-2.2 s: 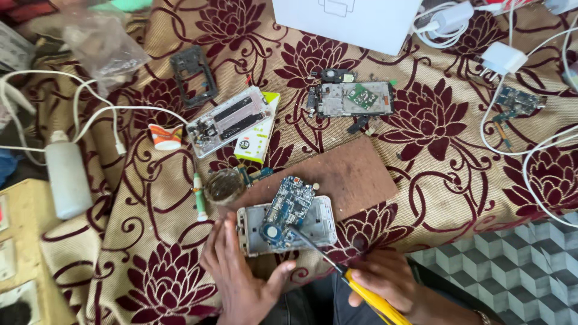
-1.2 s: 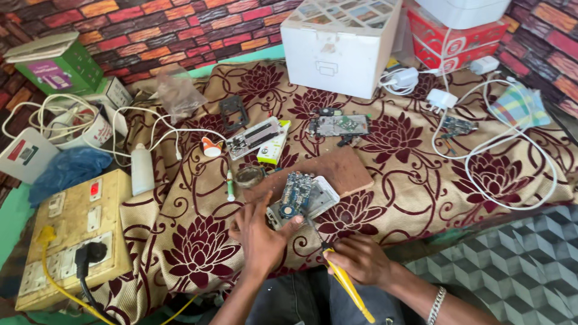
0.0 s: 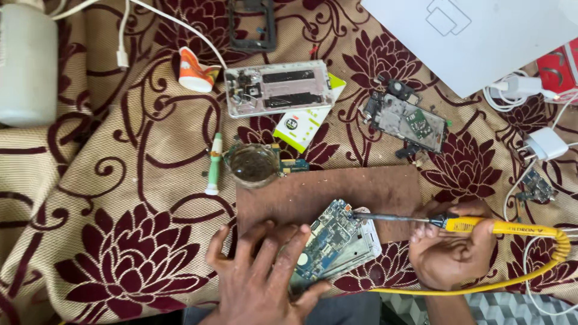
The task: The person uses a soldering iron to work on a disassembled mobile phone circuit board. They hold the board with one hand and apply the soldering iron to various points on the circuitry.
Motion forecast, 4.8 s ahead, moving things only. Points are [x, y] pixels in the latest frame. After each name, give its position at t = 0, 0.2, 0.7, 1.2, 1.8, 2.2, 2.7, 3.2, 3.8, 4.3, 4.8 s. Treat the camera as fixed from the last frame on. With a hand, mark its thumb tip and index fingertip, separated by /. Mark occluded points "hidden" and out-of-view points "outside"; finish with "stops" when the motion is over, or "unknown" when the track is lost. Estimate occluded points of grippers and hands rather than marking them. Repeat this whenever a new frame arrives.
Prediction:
yellow soldering iron: [465, 225] [468, 223] [462, 225] [455, 219] [437, 228] [419, 229] [412, 228] [448, 239] [427, 208] [416, 205] [424, 209]
open white phone with blue circuit board: [332, 244] [333, 242] [334, 248] [333, 250] [331, 256] [330, 264] [335, 248] [336, 230] [329, 231] [331, 229] [322, 227]
left hand: [328, 285]/[301, 228] [319, 278]/[300, 230] [314, 275]/[301, 237] [312, 274]/[301, 230] [311, 284]/[296, 242] [299, 278]/[288, 244] [314, 263]/[296, 236] [313, 245]/[289, 198] [302, 256]/[295, 205] [301, 247]/[299, 207] [288, 245]/[290, 202]
right hand: [497, 225]/[453, 227] [503, 223]/[455, 225] [487, 218]/[450, 225] [465, 211]/[445, 220] [447, 221]/[431, 220] [422, 222]/[409, 220] [421, 225]/[408, 220] [466, 241]/[443, 228] [439, 197]/[425, 203] [429, 198]/[414, 195] [432, 204]/[419, 199]

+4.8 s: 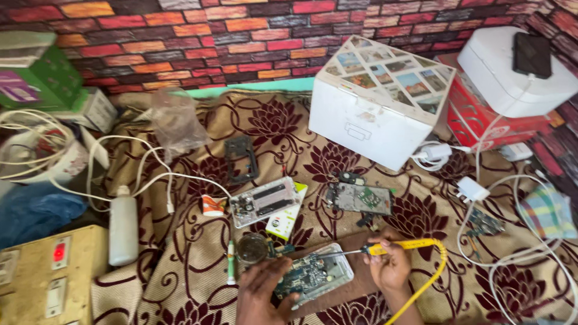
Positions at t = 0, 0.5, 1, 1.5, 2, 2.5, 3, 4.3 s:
right hand: [385, 243]/[377, 241] [396, 245]/[385, 251] [396, 248]/[385, 253] [393, 248]/[381, 252] [392, 243]/[379, 251] [389, 243]/[377, 250] [389, 244]/[376, 249] [381, 231]/[382, 239]

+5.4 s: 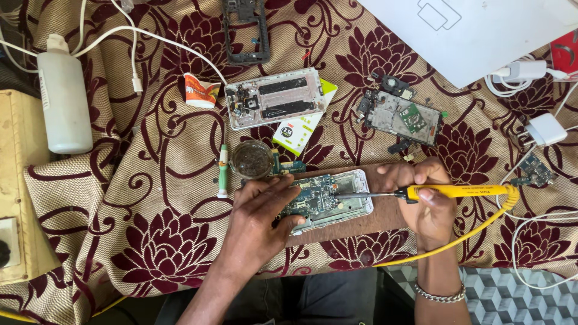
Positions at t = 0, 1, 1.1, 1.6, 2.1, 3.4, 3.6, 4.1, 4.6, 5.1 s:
yellow soldering iron: [423, 192] [424, 189] [432, 191] [426, 191] [426, 197] [426, 205] [426, 210] [442, 193] [436, 211] [426, 217]
left hand: [303, 222]/[297, 192] [304, 223]/[298, 192] [304, 222]/[297, 192] [306, 223]/[296, 194] [305, 222]/[296, 193] [304, 222]/[298, 195] [305, 224]/[297, 197] [307, 231]/[302, 216] [308, 228]/[299, 204] [308, 228]/[300, 200]
right hand: [423, 194]/[417, 182] [452, 179]/[424, 190] [453, 177]/[429, 194] [445, 179]/[423, 192] [435, 184]/[429, 202] [454, 206]/[425, 196] [418, 209]/[432, 208] [466, 207]/[442, 177] [474, 218]/[432, 199] [420, 222]/[424, 206]

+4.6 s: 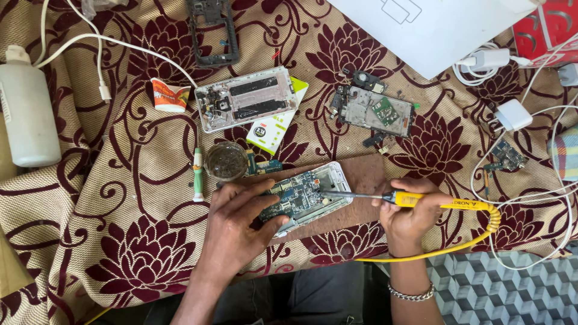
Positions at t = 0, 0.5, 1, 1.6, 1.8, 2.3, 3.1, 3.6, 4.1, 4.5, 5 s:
yellow soldering iron: [410, 200] [399, 206] [369, 251] [356, 255] [361, 253] [358, 254] [378, 242] [390, 229] [392, 218] [390, 221] [387, 224]
left hand: [285, 225]/[275, 202] [285, 225]/[275, 197] [284, 224]/[273, 190] [282, 223]/[273, 193] [283, 222]/[271, 188] [293, 225]/[271, 176] [293, 229]/[275, 179] [293, 234]/[275, 181] stops
right hand: [446, 204]/[407, 188] [393, 212]/[397, 196] [358, 281]/[368, 233] [336, 269]/[345, 235] [345, 262]/[346, 230] [340, 253]/[360, 241] [374, 230]/[379, 239] [373, 221]/[386, 224] [372, 223]/[389, 209] [371, 219]/[388, 217] [364, 222]/[378, 213]

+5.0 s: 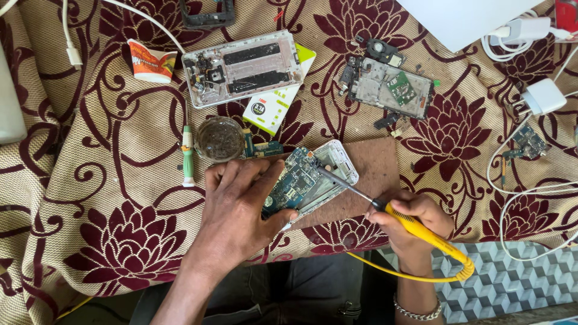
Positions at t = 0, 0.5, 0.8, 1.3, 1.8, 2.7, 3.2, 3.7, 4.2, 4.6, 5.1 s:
yellow soldering iron: [400, 217] [389, 231] [374, 243] [385, 238] [402, 218] [389, 232] [384, 235] [393, 234] [398, 243] [392, 247] [358, 261]
right hand: [374, 213]/[391, 204] [367, 219]/[382, 216] [340, 237]/[366, 229] [360, 225]/[383, 221] [390, 209]/[402, 210] [373, 219]/[381, 220] [355, 225]/[374, 215] [387, 224]/[390, 213] [395, 226]/[398, 233] [392, 232]/[391, 237] [351, 245]/[362, 254]

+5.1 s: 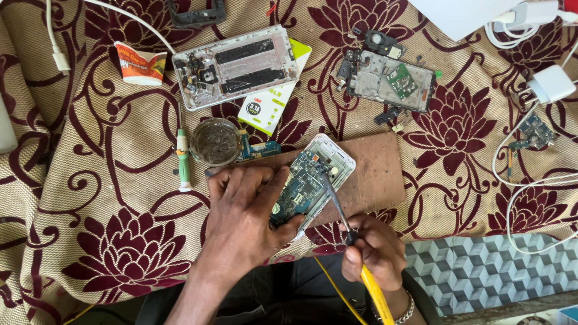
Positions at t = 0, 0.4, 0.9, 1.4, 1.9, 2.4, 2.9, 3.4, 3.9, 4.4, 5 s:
yellow soldering iron: [361, 261] [390, 243] [402, 234] [399, 238] [407, 228] [418, 215] [416, 211] [384, 252] [409, 244] [405, 255] [391, 258]
open white phone with blue circuit board: [306, 185] [306, 186] [306, 187] [307, 187] [307, 186] [307, 188] [306, 188] [310, 189] [314, 194] stops
left hand: [298, 226]/[281, 172] [298, 225]/[281, 172] [299, 225]/[283, 172] [297, 225]/[284, 172] [300, 227]/[286, 173] [298, 229]/[285, 174] [296, 228]/[285, 174] [298, 230]/[286, 175] [298, 228]/[293, 177] stops
right hand: [353, 245]/[365, 253] [388, 236]/[385, 230] [397, 219]/[400, 223] [393, 225]/[398, 225] [408, 214]/[400, 216] [393, 210]/[401, 205] [390, 215]/[398, 200] [345, 245]/[368, 237] [385, 245]/[400, 228] [381, 252]/[386, 235] [354, 257]/[371, 239]

